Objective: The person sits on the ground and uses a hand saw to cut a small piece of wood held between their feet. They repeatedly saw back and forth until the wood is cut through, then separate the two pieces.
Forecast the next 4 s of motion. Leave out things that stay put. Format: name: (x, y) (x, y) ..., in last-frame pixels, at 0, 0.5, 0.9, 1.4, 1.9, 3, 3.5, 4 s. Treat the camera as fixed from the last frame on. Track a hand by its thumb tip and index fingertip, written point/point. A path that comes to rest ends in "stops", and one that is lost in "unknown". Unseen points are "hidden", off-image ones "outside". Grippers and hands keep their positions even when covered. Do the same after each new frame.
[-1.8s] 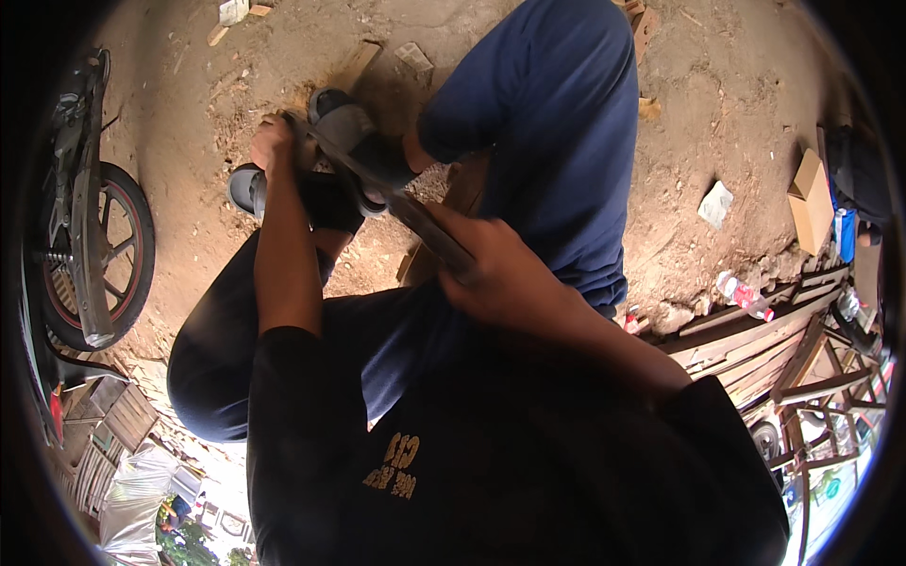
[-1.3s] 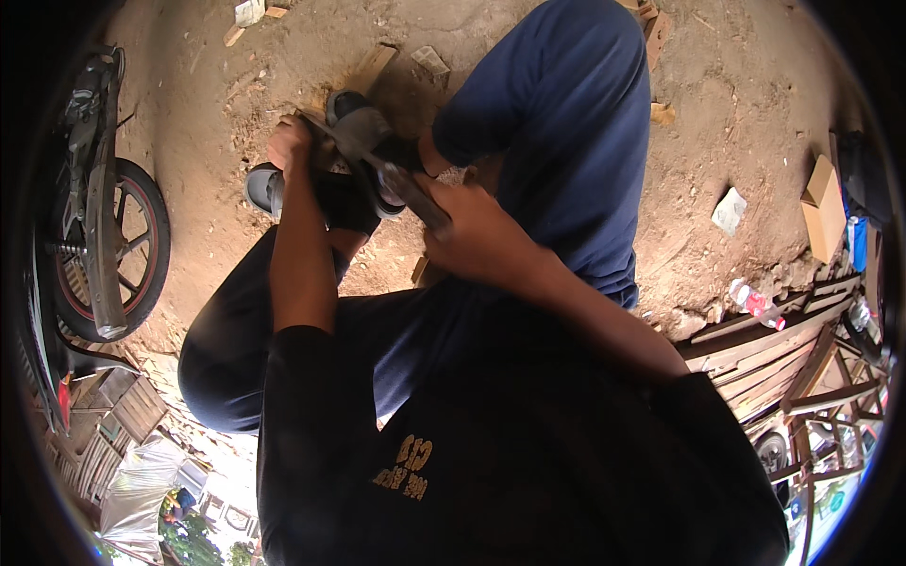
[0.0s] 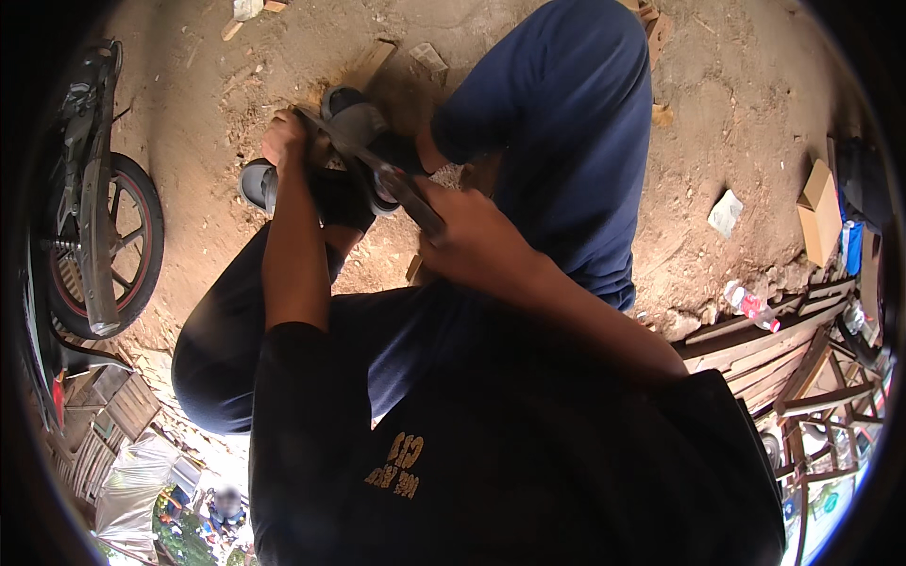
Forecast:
hand saw with dark handle: (371, 161) (394, 193) (414, 213) (439, 199) (402, 126) (363, 160) (358, 186) (368, 161)
left hand: (281, 111)/(281, 127) (278, 114)/(274, 131) (272, 116)/(272, 133) (273, 116)/(273, 130) (284, 114)/(286, 127) (310, 120)/(301, 115) (324, 133)/(296, 121) (326, 139)/(289, 120)
right hand: (442, 232)/(421, 194) (449, 263)/(430, 207) (473, 285)/(449, 231) (514, 279)/(497, 220) (488, 186)/(479, 152) (422, 216)/(415, 175) (407, 247)/(401, 198) (429, 209)/(418, 168)

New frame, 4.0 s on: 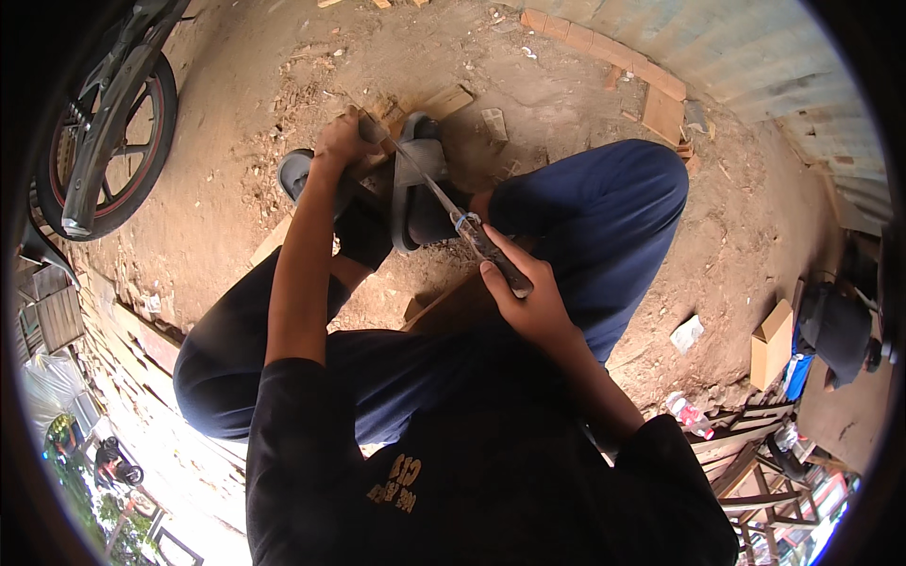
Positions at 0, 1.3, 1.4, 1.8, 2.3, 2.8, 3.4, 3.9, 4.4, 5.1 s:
hand saw with dark handle: (446, 202) (445, 231) (444, 241) (463, 259) (438, 277) (471, 243) (453, 226) (469, 254) (446, 217) (446, 223)
left hand: (378, 153)/(353, 116) (371, 166)/(352, 137) (371, 165)/(351, 135) (363, 153)/(345, 132) (367, 146)/(349, 127) (369, 153)/(345, 128) (370, 154)/(349, 129) (370, 150)/(349, 124) (364, 149)/(349, 128) (359, 150)/(346, 131)
right hand: (484, 269)/(486, 229) (471, 319)/(475, 275) (472, 319)/(474, 279) (495, 346)/(502, 301) (469, 360)/(467, 303) (498, 340)/(507, 286) (475, 300)/(477, 260) (494, 338)/(498, 299) (465, 291)/(473, 250) (462, 294)/(467, 270)

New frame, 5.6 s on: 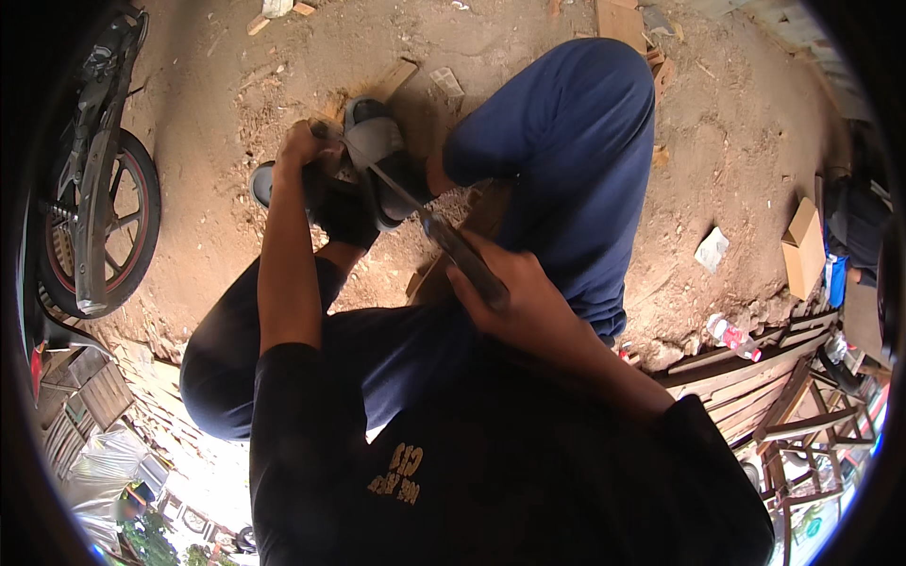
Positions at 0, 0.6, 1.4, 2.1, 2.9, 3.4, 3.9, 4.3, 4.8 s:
hand saw with dark handle: (412, 202) (412, 213) (393, 184) (429, 212) (397, 189) (395, 189) (418, 216) (407, 201) (409, 208)
left hand: (338, 150)/(323, 139) (328, 150)/(303, 137) (340, 151)/(316, 137) (336, 151)/(310, 133) (335, 155)/(308, 137) (309, 131)/(311, 136) (311, 114)/(298, 135) stops
right hand: (455, 275)/(457, 239) (473, 285)/(450, 221) (468, 251)/(444, 197) (514, 286)/(492, 231) (465, 263)/(449, 206) (458, 249)/(439, 198) (476, 300)/(458, 234) (459, 283)/(442, 218) (474, 292)/(454, 232)

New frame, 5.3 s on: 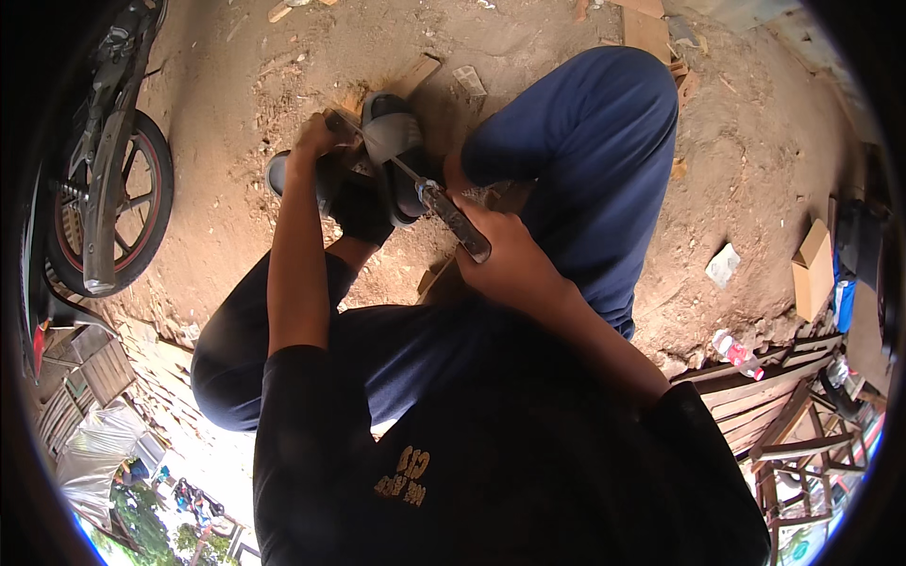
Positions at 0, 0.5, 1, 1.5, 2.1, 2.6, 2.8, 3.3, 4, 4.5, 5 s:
hand saw with dark handle: (411, 174) (423, 195) (433, 214) (400, 181) (428, 194) (421, 192) (428, 192) (425, 206) (417, 197) stops
small dark piece of wood: (338, 130) (345, 135) (341, 132) (353, 129) (358, 123) (365, 117) (361, 120) (363, 119) (356, 119) (352, 124) (349, 129)
left hand: (352, 140)/(328, 125) (356, 145)/(333, 134) (354, 149)/(338, 136) (360, 143)/(337, 126) (363, 140)/(338, 119) (371, 137)/(353, 119) (368, 137)/(350, 120) (367, 136)/(347, 118) (361, 140)/(341, 122) stops
right hand: (464, 252)/(450, 200) (480, 281)/(464, 226) (488, 303)/(476, 237) (450, 253)/(452, 220) (483, 270)/(500, 272) (480, 264)/(481, 210) (492, 249)/(480, 211) (480, 268)/(474, 228) (477, 274)/(474, 227) (476, 276)/(475, 226) (463, 271)/(458, 220)

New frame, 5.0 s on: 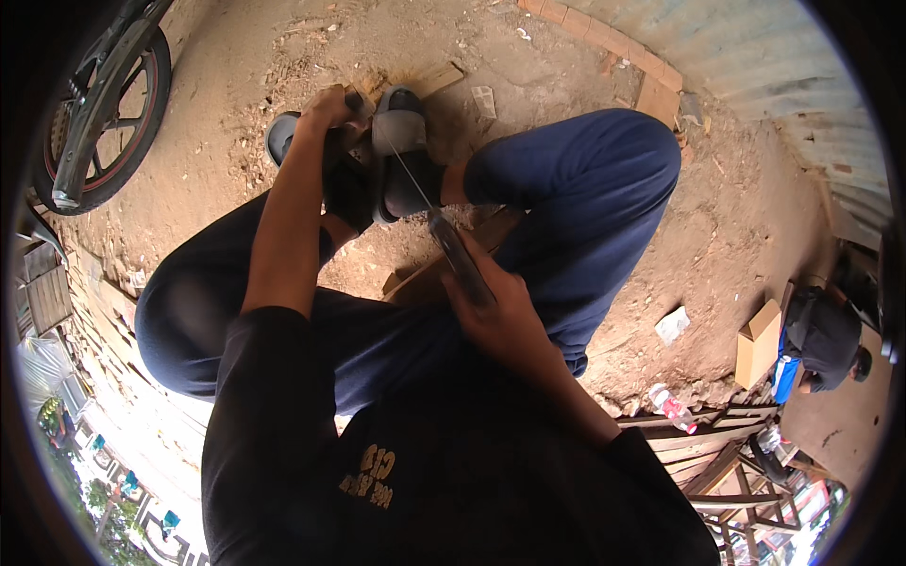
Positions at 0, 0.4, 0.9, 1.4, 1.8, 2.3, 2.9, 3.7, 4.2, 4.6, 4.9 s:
hand saw with dark handle: (423, 197) (442, 224) (403, 237) (442, 208) (450, 226) (461, 229) (463, 229) (458, 233) (431, 192) (425, 196) (425, 201)
left hand: (361, 126)/(344, 102) (362, 124)/(342, 91) (357, 116)/(334, 88) (369, 119)/(337, 80) (358, 123)/(339, 88) (360, 126)/(338, 83) (360, 125)/(345, 91) stops
right hand: (450, 277)/(457, 226) (465, 301)/(467, 255) (463, 325)/(459, 264) (478, 293)/(480, 247) (481, 318)/(484, 260) (500, 313)/(506, 263) (499, 312)/(506, 262) (493, 312)/(497, 266) (465, 277)/(468, 229) (464, 282)/(465, 234) (454, 291)/(465, 228)

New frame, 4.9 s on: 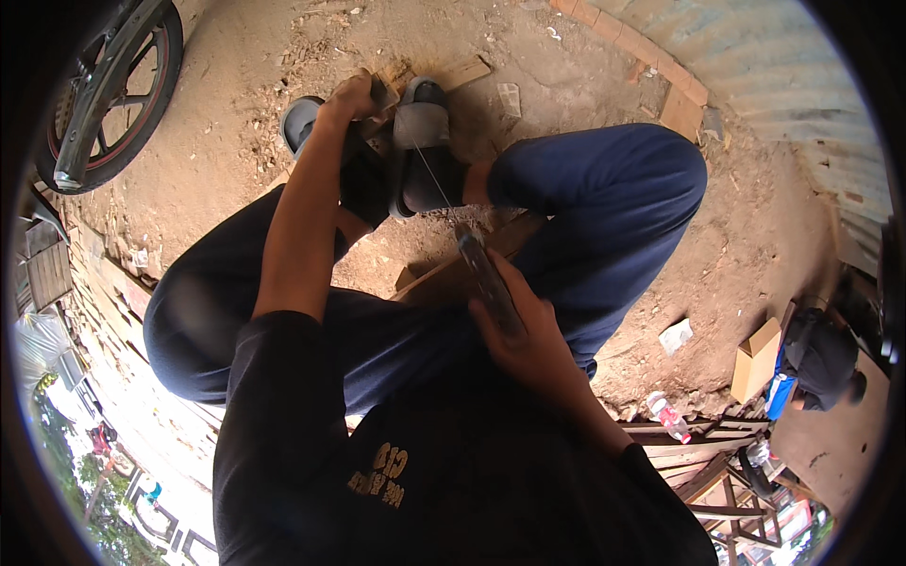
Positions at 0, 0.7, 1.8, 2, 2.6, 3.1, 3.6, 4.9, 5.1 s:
hand saw with dark handle: (450, 208) (443, 185) (461, 233) (448, 198) (465, 238) (460, 213) (451, 214) (446, 194) (463, 239)
right hand: (475, 301)/(489, 239) (470, 278)/(479, 214) (489, 322)/(499, 269) (482, 293)/(491, 239) (497, 340)/(511, 283) (487, 304)/(498, 252) (484, 309)/(489, 254) (471, 291)/(477, 240) (484, 343)/(499, 291)

